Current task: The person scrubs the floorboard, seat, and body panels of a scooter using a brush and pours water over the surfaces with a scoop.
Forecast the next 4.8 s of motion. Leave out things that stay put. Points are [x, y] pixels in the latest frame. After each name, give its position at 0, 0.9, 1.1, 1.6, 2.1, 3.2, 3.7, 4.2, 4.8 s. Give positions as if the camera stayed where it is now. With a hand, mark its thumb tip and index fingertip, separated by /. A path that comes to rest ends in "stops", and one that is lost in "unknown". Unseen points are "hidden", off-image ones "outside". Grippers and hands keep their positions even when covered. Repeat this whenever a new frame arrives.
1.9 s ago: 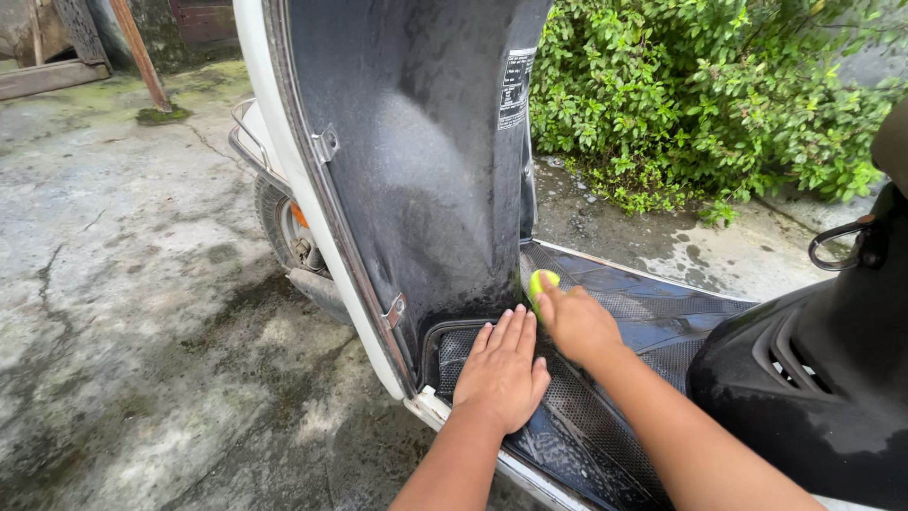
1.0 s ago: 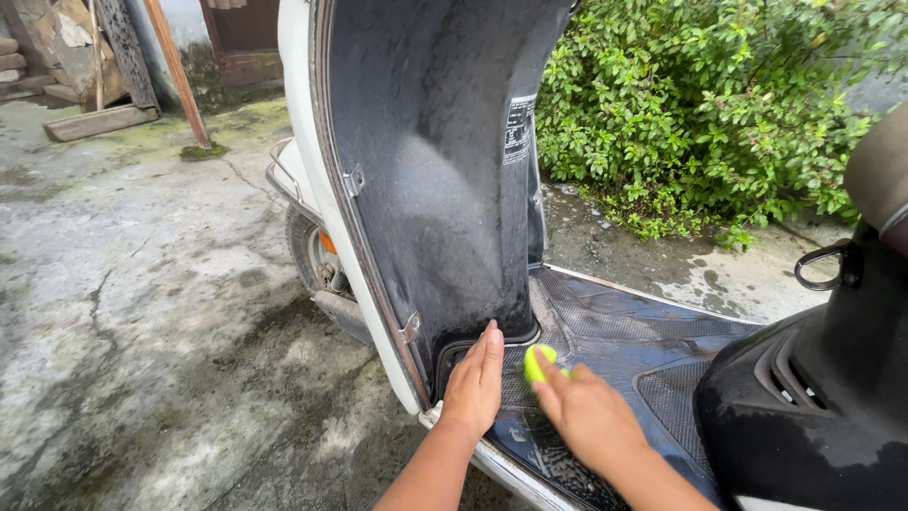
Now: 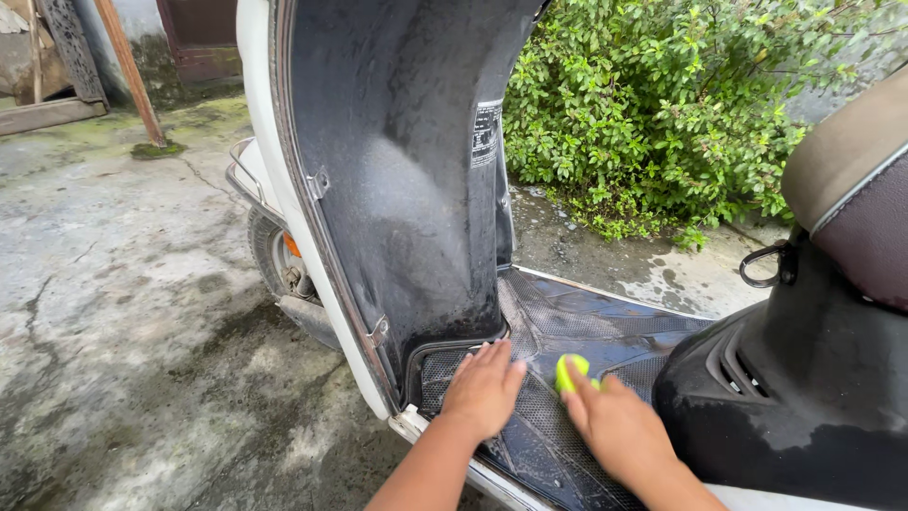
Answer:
neon green scrub brush: [575, 376] [585, 386] [604, 412] [729, 389] [745, 417] [690, 408] [746, 391] [848, 370] outside
left hand: [523, 361]/[506, 338] [548, 387]/[519, 342] [578, 404]/[552, 360] [601, 405]/[577, 362] [657, 344]/[689, 363] [615, 328]/[644, 375] [638, 328]/[671, 359] [709, 341]/[723, 351] [724, 356]/[716, 358]
right hand: [564, 398]/[565, 362] [569, 413]/[580, 368] [602, 446]/[594, 390] [694, 410]/[709, 396] [713, 437]/[715, 399] [678, 439]/[673, 407] [740, 433]/[720, 378] [831, 438]/[771, 349] outside/[836, 323]

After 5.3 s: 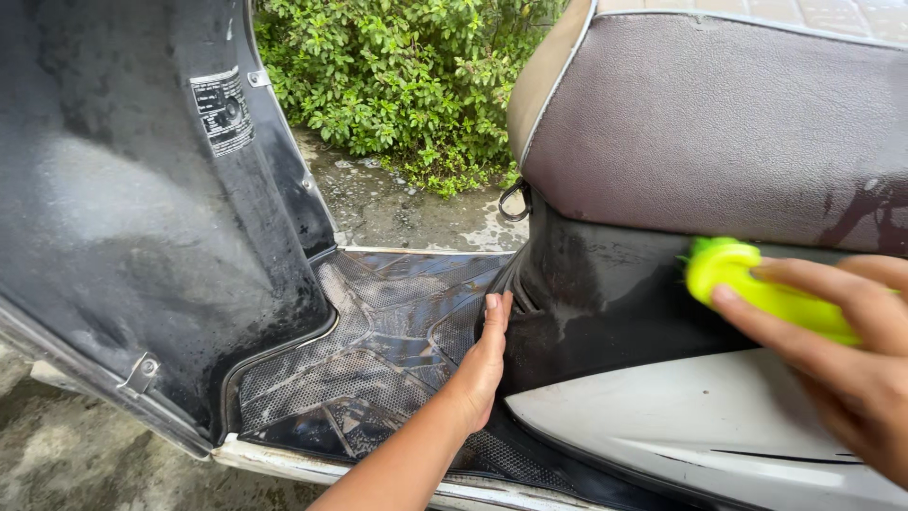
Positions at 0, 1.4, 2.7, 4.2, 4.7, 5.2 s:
neon green scrub brush: [780, 298] [604, 323] [571, 352] [601, 391] [545, 385] [582, 384]
left hand: [492, 295]/[508, 295] [481, 290]/[505, 291] [470, 291]/[499, 297] [469, 298]/[495, 307] [457, 316]/[488, 323] [465, 313]/[490, 341]
right hand: [798, 352]/[728, 296] [621, 366]/[565, 310] [571, 411]/[521, 348] [620, 442]/[539, 394] [562, 433]/[512, 393] [587, 435]/[528, 383]

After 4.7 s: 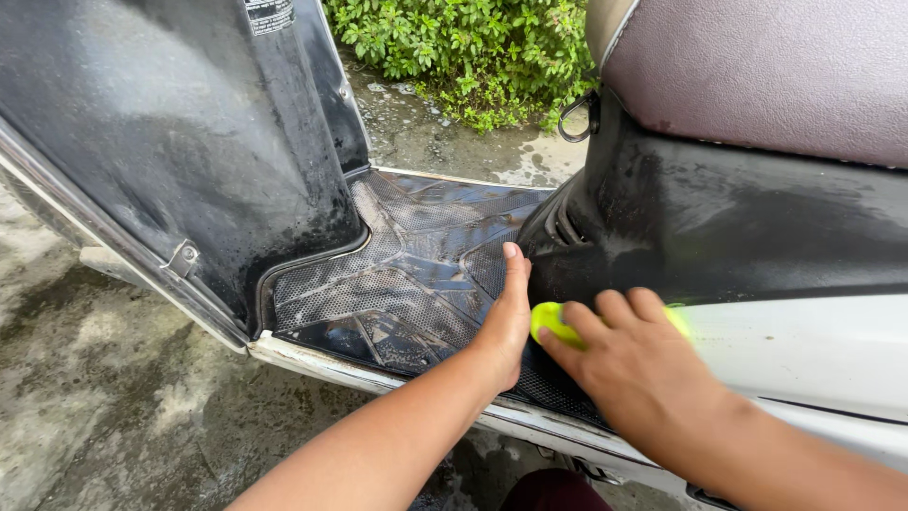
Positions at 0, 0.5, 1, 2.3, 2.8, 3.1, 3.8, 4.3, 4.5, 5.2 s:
neon green scrub brush: [589, 325] [630, 327] [740, 418] [805, 328] outside [767, 437] outside outside outside outside
left hand: [504, 248]/[527, 263] [512, 246]/[527, 281] [524, 241]/[534, 268] [527, 246]/[523, 266] [692, 320]/[597, 259] [741, 363]/[673, 264] [847, 421]/[854, 310] [885, 424]/outside outside outside
right hand: [602, 371]/[552, 330] [628, 376]/[572, 321] [747, 448]/[686, 403] [809, 376]/[750, 327] outside [784, 470]/[772, 434] outside outside outside outside

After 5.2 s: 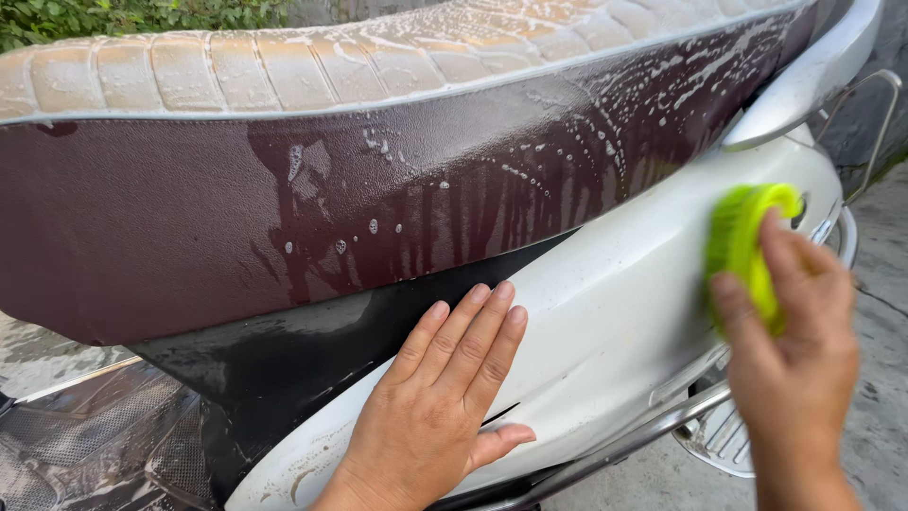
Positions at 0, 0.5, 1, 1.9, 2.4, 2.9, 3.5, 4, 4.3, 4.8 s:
neon green scrub brush: [749, 258] [732, 290] [752, 299] [875, 182] [834, 166] [732, 234] [690, 166] [640, 94] [558, 112] [636, 131]
left hand: [544, 452]/[516, 310] [604, 401]/[604, 254] [743, 350]/[721, 194] [760, 327]/[749, 170] [878, 276]/[729, 108] [775, 390]/[718, 117] [526, 324]/[521, 203] [412, 220]/[338, 104] [407, 215]/[340, 101] [347, 227]/[266, 120]
right hand: [721, 282]/[759, 219] [692, 321]/[738, 269] [711, 332]/[751, 276] [856, 170]/[898, 120] [788, 199]/[816, 131] [695, 280]/[708, 213] [648, 217]/[707, 142] [584, 137]/[639, 41] [499, 163]/[550, 57] [578, 164]/[648, 74]

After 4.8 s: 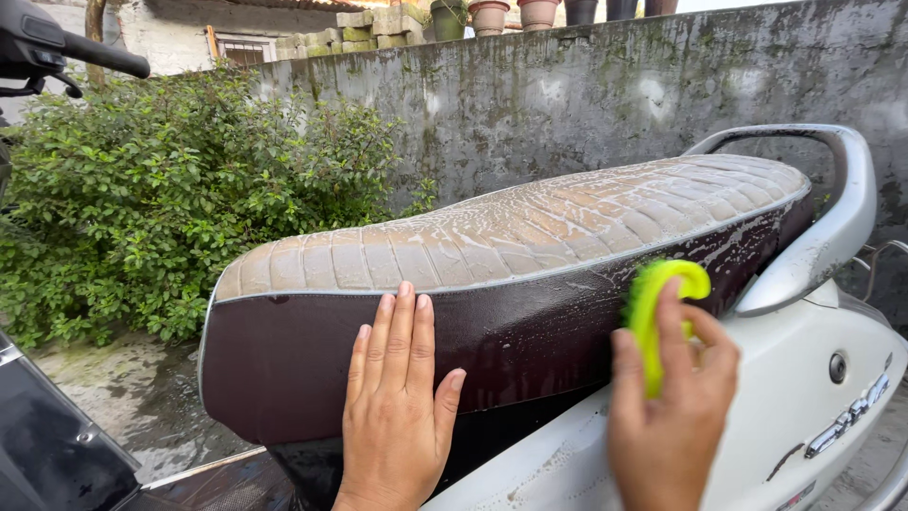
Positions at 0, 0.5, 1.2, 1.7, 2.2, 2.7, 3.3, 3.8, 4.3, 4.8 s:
neon green scrub brush: [663, 321] [605, 336] [590, 355] [533, 354] [648, 322] [688, 299] [519, 327] [403, 346] [391, 342] [512, 355]
left hand: [460, 368]/[420, 299] [389, 392]/[352, 322] [321, 420]/[306, 352] [437, 398]/[392, 316] [603, 323]/[577, 245] [632, 295]/[613, 226] [409, 343]/[372, 278] [364, 356]/[350, 287] [342, 374]/[330, 296] [274, 375]/[275, 305]
right hand: [622, 338]/[668, 286] [566, 351]/[611, 301] [555, 373]/[594, 326] [499, 387]/[525, 333] [614, 349]/[654, 294] [656, 324]/[702, 273] [491, 369]/[508, 301] [372, 388]/[390, 316] [361, 383]/[381, 311] [462, 380]/[506, 316]

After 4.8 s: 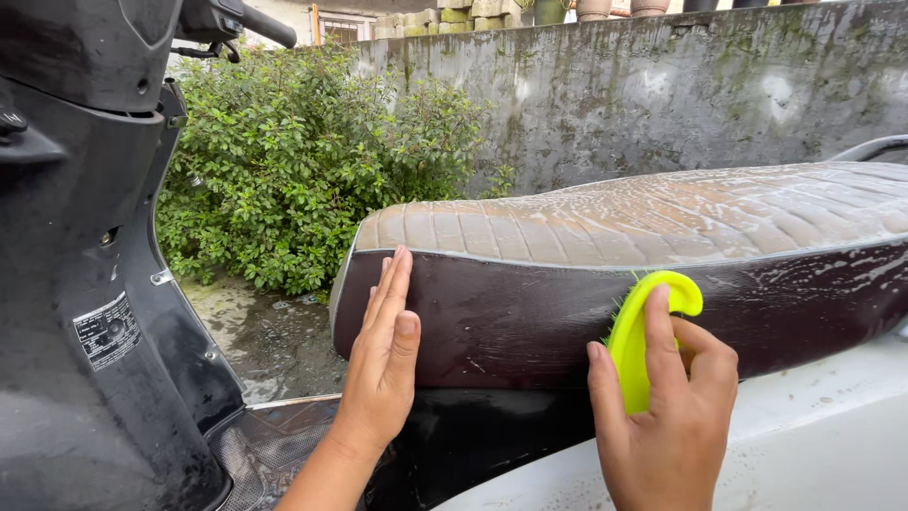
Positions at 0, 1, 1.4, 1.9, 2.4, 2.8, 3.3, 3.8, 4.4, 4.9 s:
neon green scrub brush: [648, 334] [444, 325] [497, 339] [406, 380] [363, 372] [371, 319] [454, 376] [572, 414] [547, 401] [384, 375]
left hand: [408, 316]/[403, 254] [375, 383]/[388, 300] [350, 374]/[376, 296] [302, 348]/[355, 289] [270, 340]/[356, 288] [259, 346]/[346, 282] [262, 347]/[351, 285] [292, 350]/[349, 290] stops
right hand: [585, 352]/[647, 292] [411, 361]/[438, 295] [466, 364]/[484, 306] [395, 422]/[387, 363] [355, 421]/[345, 364] [358, 362]/[359, 302] [425, 402]/[443, 350] [524, 429]/[571, 378] [512, 428]/[541, 378] [375, 418]/[375, 366]

